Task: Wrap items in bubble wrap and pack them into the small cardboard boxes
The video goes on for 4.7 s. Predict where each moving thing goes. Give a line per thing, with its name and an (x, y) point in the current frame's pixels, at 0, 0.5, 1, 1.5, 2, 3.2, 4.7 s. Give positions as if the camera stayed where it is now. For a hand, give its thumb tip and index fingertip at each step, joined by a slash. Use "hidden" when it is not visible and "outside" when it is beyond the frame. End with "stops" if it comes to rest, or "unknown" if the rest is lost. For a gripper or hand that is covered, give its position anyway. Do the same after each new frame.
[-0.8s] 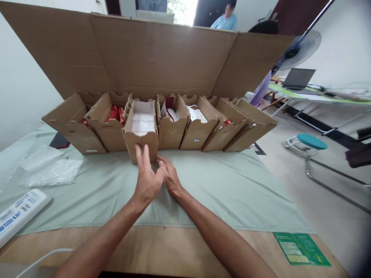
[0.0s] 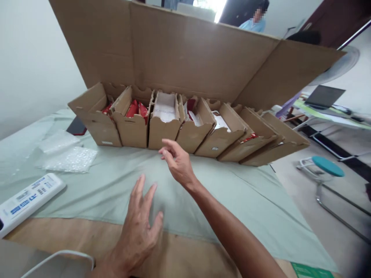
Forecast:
small cardboard box with red snack packets: (133, 118) (121, 130) (178, 192) (186, 160) (187, 154) stops
long bubble wrap sheet: (68, 160) (68, 160) (68, 160) (68, 160) (68, 160) (180, 205) (196, 217)
left hand: (155, 208)/(158, 184) (118, 205)/(103, 184) (132, 215)/(115, 191) (161, 188)/(144, 164) (141, 210)/(145, 193) (135, 220)/(142, 216) (176, 222)/(180, 232)
right hand: (163, 151)/(159, 140) (140, 142)/(134, 145) (236, 212)/(230, 182) (204, 184)/(204, 180) (177, 199)/(172, 200) (223, 208)/(224, 204) (232, 202)/(232, 212)

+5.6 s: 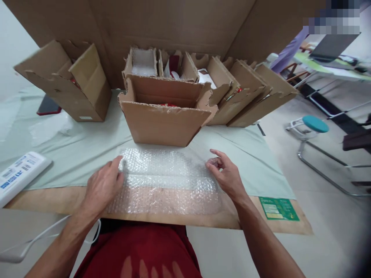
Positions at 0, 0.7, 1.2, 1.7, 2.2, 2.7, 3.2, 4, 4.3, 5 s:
long bubble wrap sheet: (164, 181) (163, 174) (162, 173) (165, 172) (166, 173) (171, 166) (168, 166) (128, 177) (118, 177) (105, 153)
left hand: (118, 170)/(118, 157) (116, 158)/(115, 161) (153, 174)/(156, 159) (129, 177)/(125, 159) (132, 199)/(139, 178) (125, 167)/(122, 167) (124, 166)/(118, 163) (112, 144)/(111, 136) (117, 201)/(125, 179) (113, 176)/(98, 159)
right hand: (207, 163)/(208, 151) (208, 159)/(208, 160) (170, 169)/(165, 156) (221, 185)/(217, 172) (220, 187)/(212, 186) (215, 176)/(219, 165) (210, 167)/(213, 159) (152, 204)/(149, 192) (144, 202)/(140, 195) (128, 173)/(133, 143)

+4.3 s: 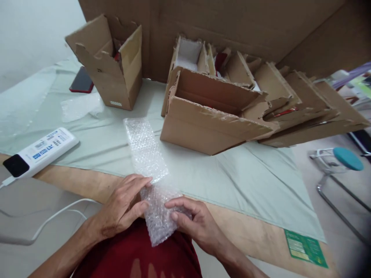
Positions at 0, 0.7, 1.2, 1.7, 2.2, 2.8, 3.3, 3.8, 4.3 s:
long bubble wrap sheet: (151, 179) (140, 150) (142, 150) (141, 151) (138, 156) (138, 158) (135, 162) (156, 189) outside
left hand: (144, 203)/(153, 181) (137, 173)/(127, 153) (135, 168)/(132, 150) (134, 170)/(133, 154) (132, 173)/(133, 167) (131, 167)/(132, 159) (129, 170)/(125, 153) (158, 185)/(156, 165) (192, 131)/(207, 93)
right hand: (171, 211)/(165, 201) (155, 174)/(164, 143) (161, 184)/(152, 172) (161, 177)/(150, 173) (152, 167)/(151, 160) (148, 170)/(144, 160) (146, 167)/(140, 161) (163, 185)/(160, 164) outside

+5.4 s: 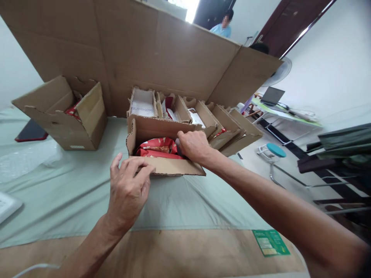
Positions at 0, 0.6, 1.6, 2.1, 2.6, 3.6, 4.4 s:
small cardboard box with red snack packets: (165, 150) (166, 151) (149, 150) (114, 174) (120, 160) (103, 130) (105, 113)
long bubble wrap sheet: (179, 145) (184, 147) (176, 150) (145, 179) (136, 175) hidden hidden
left hand: (144, 172)/(154, 168) (139, 170)/(119, 143) (120, 179)/(106, 154) (82, 171)/(67, 147) unknown
right hand: (180, 141)/(181, 139) (218, 145)/(217, 147) (179, 179)/(177, 179) (148, 220)/(147, 193) (135, 190)/(140, 179) (120, 158)/(124, 155) (131, 159)/(127, 155)

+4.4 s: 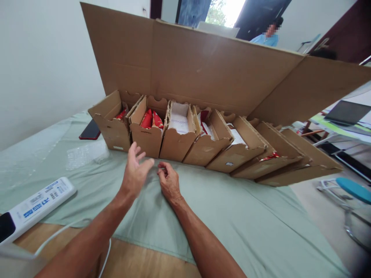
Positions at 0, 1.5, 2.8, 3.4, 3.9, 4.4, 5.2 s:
small cardboard box with red and white packets: (114, 121) (165, 185) (193, 168) stops
short bubble wrap sheet: (86, 155) (86, 155) (86, 155) (147, 178) (180, 231) (189, 251) (172, 238)
left hand: (152, 161)/(137, 144) (117, 208)/(96, 187) (125, 238)/(131, 215) (103, 208)/(108, 197) (148, 217)/(138, 216) (160, 237)/(153, 204) (147, 218)/(146, 203)
right hand: (161, 170)/(157, 166) (216, 191)/(213, 180) (108, 167)/(99, 162) (132, 201)/(130, 203) (220, 243)/(219, 252) (232, 249)/(224, 256) (235, 275)/outside

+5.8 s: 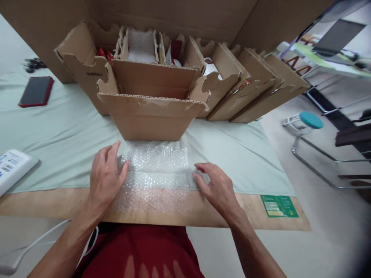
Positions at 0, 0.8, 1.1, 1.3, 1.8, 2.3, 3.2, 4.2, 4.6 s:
short bubble wrap sheet: (157, 176) (157, 178) (155, 179) (156, 176) (163, 175) (161, 174) (159, 188) (155, 176) (154, 178)
left hand: (130, 161)/(125, 142) (138, 187)/(139, 168) (125, 190)/(135, 173) (110, 197)/(121, 173) (132, 175)/(133, 164) (130, 175)/(126, 170) (141, 154)/(142, 141) (143, 194)/(146, 182) (139, 193)/(146, 181)
right hand: (195, 171)/(191, 163) (198, 197)/(185, 191) (190, 192)/(181, 192) (195, 187)/(190, 189) (194, 183)/(194, 167) (190, 172)/(193, 165) (173, 222)/(166, 208) (169, 190)/(168, 176) (168, 190)/(168, 174)

